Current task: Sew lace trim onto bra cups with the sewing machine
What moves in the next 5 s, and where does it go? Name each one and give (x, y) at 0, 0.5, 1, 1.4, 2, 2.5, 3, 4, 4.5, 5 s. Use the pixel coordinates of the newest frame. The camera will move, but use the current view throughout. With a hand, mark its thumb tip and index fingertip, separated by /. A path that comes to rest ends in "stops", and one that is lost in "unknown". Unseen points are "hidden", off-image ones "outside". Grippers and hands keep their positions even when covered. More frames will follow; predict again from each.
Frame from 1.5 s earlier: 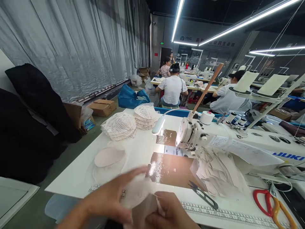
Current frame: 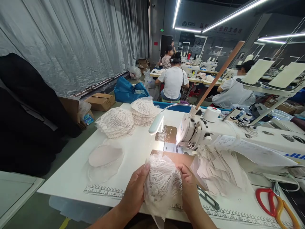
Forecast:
pale pink bra cup with white lace overlay: (163, 184) (165, 180) (166, 182) (167, 187) (164, 197) (165, 196) (164, 196) (156, 144) (165, 154) (166, 153)
left hand: (151, 164)/(161, 162) (154, 169)/(161, 161) (149, 173)/(157, 172) (156, 216)/(160, 221) (164, 194)/(165, 192) (166, 180)/(167, 183) (169, 182)/(169, 188) (157, 145)/(154, 150) (179, 164)/(174, 166) unknown
right hand: (176, 167)/(172, 174) (171, 176)/(170, 183) (181, 179)/(179, 180) (180, 173)/(181, 174) (168, 181)/(167, 187) (167, 177)/(168, 176) (170, 179)/(171, 184) (189, 165)/(185, 165) (183, 164)/(179, 168) (186, 167)/(179, 166)

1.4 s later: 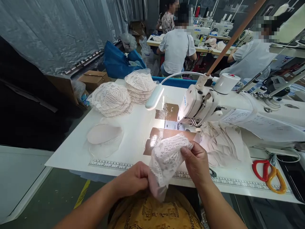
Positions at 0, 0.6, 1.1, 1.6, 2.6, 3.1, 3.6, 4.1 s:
pale pink bra cup with white lace overlay: (167, 162) (164, 170) (164, 169) (164, 169) (157, 122) (166, 131) (166, 130) (167, 129)
left hand: (156, 186)/(160, 190) (163, 169)/(165, 166) (166, 156)/(167, 159) (169, 158)/(168, 163) (156, 122)/(153, 128) (179, 141)/(174, 142) unknown
right hand: (180, 149)/(181, 150) (168, 157)/(167, 162) (167, 153)/(168, 152) (170, 155)/(171, 159) (190, 141)/(186, 141) (183, 141)/(179, 144) (187, 143)/(179, 142) (189, 142)/(178, 138)

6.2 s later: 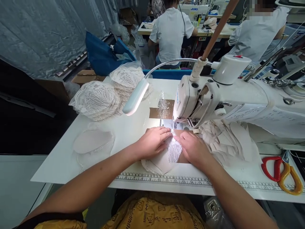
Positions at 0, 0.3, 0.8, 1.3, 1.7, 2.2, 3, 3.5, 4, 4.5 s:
pale pink bra cup with white lace overlay: (166, 155) (165, 153) (162, 147) (155, 140) (155, 140) (158, 139) (158, 136) stops
left hand: (168, 145)/(174, 137) (168, 141)/(174, 132) (165, 137)/(174, 130) (164, 147)/(164, 143) (165, 146)/(163, 143) (165, 141)/(163, 143) (166, 145)/(172, 145) (165, 145)/(173, 145) (168, 145)/(175, 142) (166, 145)/(173, 139)
right hand: (183, 143)/(174, 137) (185, 142)/(176, 138) (183, 141)/(175, 138) (193, 159)/(186, 156) (200, 161)/(194, 153) (189, 160)/(183, 155) (185, 154)/(175, 150) (186, 154)/(175, 149) (187, 152)/(175, 145) (189, 154)/(177, 147)

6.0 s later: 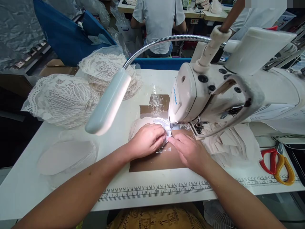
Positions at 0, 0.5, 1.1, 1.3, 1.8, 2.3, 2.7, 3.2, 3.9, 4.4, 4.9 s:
pale pink bra cup with white lace overlay: (152, 130) (152, 131) (153, 131) (152, 131) (153, 131) (153, 131) (152, 128) (151, 126) (152, 125) (158, 145) (157, 146)
left hand: (166, 136)/(162, 141) (165, 135)/(163, 140) (167, 144)/(172, 140) (167, 144)/(171, 141) (166, 144)/(172, 139) (167, 142)/(172, 136) (164, 140)/(171, 132) (160, 136)/(171, 132) (162, 134)/(164, 126) (166, 145)/(165, 144) (164, 144)/(172, 135)
right hand: (181, 146)/(168, 141) (180, 147)/(172, 146) (182, 150)/(171, 145) (183, 150)/(171, 147) (183, 146)/(172, 141) (183, 146)/(173, 141) (183, 144)/(172, 137) (181, 140)/(170, 132) (182, 139)/(172, 131) (183, 137)/(174, 132) (181, 141)/(171, 134)

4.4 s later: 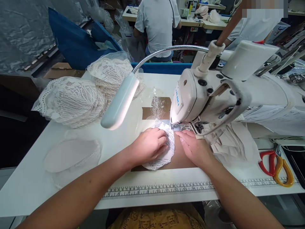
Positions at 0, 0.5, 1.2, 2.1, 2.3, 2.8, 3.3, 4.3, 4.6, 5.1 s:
pale pink bra cup with white lace overlay: (160, 145) (159, 146) (158, 133) (156, 127) stops
left hand: (168, 145)/(166, 144) (166, 144)/(173, 136) (165, 139)/(173, 133) (165, 135)/(170, 130) (166, 141)/(171, 134) (164, 143)/(169, 139) (162, 141)/(171, 136) (166, 143)/(172, 136) (164, 143)/(169, 141) (163, 144)/(170, 144)
right hand: (184, 138)/(175, 133) (182, 142)/(172, 134) (181, 139)/(172, 132) (181, 140)/(171, 132) (181, 138)/(172, 131) (181, 140)/(171, 133) (182, 143)/(170, 138) (183, 140)/(173, 132) (182, 142)/(171, 136) (184, 146)/(170, 142)

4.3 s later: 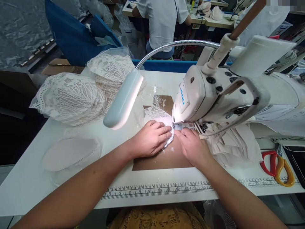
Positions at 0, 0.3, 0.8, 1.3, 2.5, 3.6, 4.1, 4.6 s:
pale pink bra cup with white lace overlay: (159, 125) (159, 124) (159, 124) (159, 124) (158, 124) (156, 121) (151, 118) (146, 119)
left hand: (168, 142)/(174, 135) (166, 142)/(170, 140) (165, 143)/(172, 143) (165, 144)/(171, 143) (169, 142)/(174, 136) (167, 134)/(172, 128) (161, 125)/(163, 117) (76, 137)/(63, 136)
right hand: (185, 139)/(174, 131) (184, 142)/(172, 136) (185, 146)/(172, 141) (184, 144)/(172, 139) (185, 139)/(175, 129) (184, 140)/(173, 132) (182, 140)/(173, 134) (181, 142)/(174, 137)

